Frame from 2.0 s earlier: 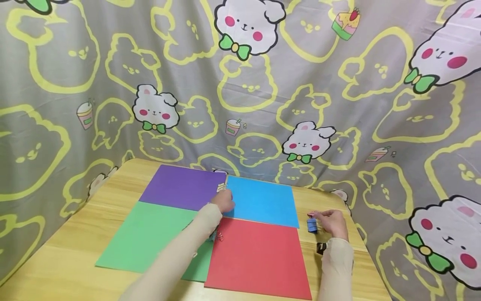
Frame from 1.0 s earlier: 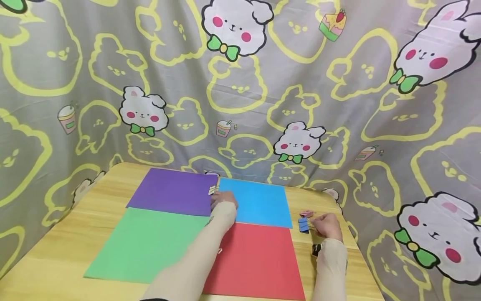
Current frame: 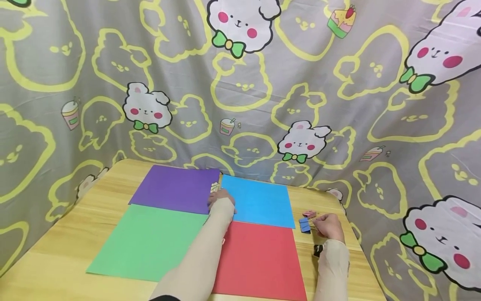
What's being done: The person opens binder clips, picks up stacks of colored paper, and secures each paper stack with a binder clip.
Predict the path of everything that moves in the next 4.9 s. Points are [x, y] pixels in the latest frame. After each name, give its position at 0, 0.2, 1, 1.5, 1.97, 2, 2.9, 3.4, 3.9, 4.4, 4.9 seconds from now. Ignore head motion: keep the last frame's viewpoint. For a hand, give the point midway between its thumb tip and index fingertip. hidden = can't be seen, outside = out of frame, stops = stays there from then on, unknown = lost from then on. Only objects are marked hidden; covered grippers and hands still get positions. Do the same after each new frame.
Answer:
blue paper stack: [256, 201] [257, 201] [262, 202] [262, 201] [261, 202] [261, 202] [257, 197] [255, 193] [251, 189] [250, 188] [246, 189]
blue binder clip: [305, 225] [304, 225] [305, 224] [306, 224] [310, 225] [311, 225] [310, 223] [308, 220] [305, 216] [305, 212] [305, 212]
left hand: [228, 204] [229, 203] [229, 201] [229, 202] [228, 199] [228, 199] [224, 195] [221, 195] [216, 190] [213, 190] [208, 190]
right hand: [317, 225] [317, 225] [318, 224] [318, 222] [319, 220] [319, 220] [321, 215] [322, 215] [320, 213] stops

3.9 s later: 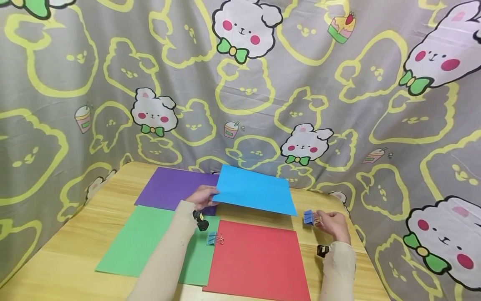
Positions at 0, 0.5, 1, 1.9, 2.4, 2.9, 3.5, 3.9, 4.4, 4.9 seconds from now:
blue paper stack: [255, 191] [253, 189] [250, 190] [240, 194] [238, 193] [239, 193] [240, 194] stops
blue binder clip: [308, 217] [309, 214] [308, 213] [304, 210] [301, 207] [300, 202] [295, 202] [297, 200] stops
left hand: [220, 192] [217, 192] [212, 192] [200, 195] stops
right hand: [323, 215] [323, 213] [321, 213] [317, 209] [314, 204] [313, 200] [307, 199] [309, 197] stops

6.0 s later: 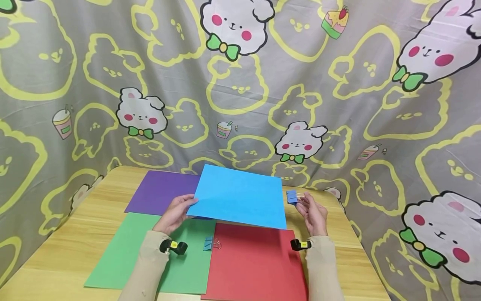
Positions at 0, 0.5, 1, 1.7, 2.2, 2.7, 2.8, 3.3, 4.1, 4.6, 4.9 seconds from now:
blue binder clip: [292, 196] [288, 196] [283, 196] stops

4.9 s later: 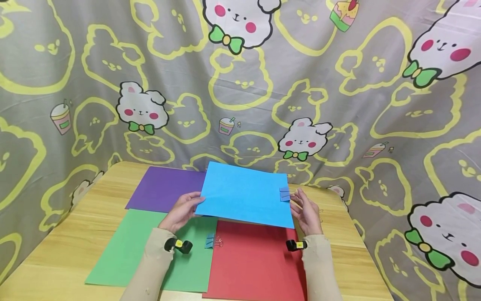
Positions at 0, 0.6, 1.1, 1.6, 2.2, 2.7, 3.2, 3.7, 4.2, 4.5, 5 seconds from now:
blue paper stack: [246, 194] [245, 197] [244, 199] [245, 198] [248, 200] [255, 199] [260, 197] [260, 199] [255, 201] stops
blue binder clip: [285, 194] [284, 195] [281, 194] [284, 193] [286, 194] [292, 192] [295, 190] [293, 190] [287, 191] [286, 195] [287, 199]
left hand: [203, 198] [203, 198] [204, 197] [204, 196] [206, 197] [213, 196] [220, 201] [217, 206] [214, 208] stops
right hand: [299, 193] [298, 192] [292, 193] [288, 197] [284, 201] [289, 197] [293, 194] [291, 195] [286, 197] [287, 200] [295, 202]

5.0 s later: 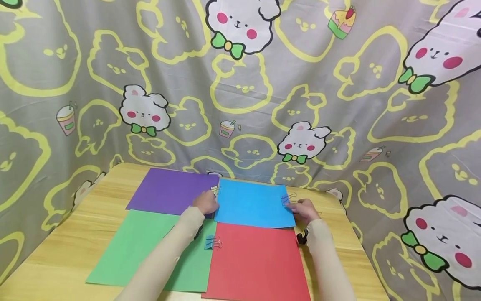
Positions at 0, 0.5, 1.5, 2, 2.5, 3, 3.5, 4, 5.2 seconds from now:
blue paper stack: [254, 204] [264, 199] stops
green paper stack with teal clip: [150, 246] [150, 246] [164, 247] [162, 244] [158, 244] stops
left hand: [213, 207] [214, 205] [224, 235] [216, 231] [221, 245] [223, 240] [225, 238] [225, 235] [235, 228]
right hand: [294, 204] [300, 199] [319, 201] [321, 205] [315, 209] [318, 213] [320, 217] [320, 220] [324, 218]

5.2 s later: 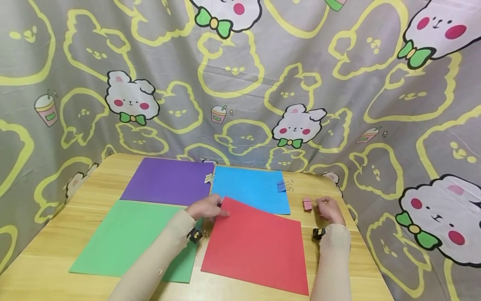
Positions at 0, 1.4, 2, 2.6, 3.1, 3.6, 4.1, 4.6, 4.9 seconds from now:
red paper stack: [257, 247] [260, 247] [248, 236] [245, 226] [240, 218] [235, 212] [230, 207] stops
pink binder clip: [307, 204] [311, 201] [311, 198] [313, 192] [312, 190] [308, 190] [309, 191] [312, 191] [312, 188]
left hand: [229, 216] [225, 217] [215, 211] [208, 206] [202, 199] [195, 195] [190, 193] stops
right hand: [319, 204] [322, 199] [321, 198] [323, 194] [322, 191] [318, 190] [320, 190] [321, 187] [322, 184]

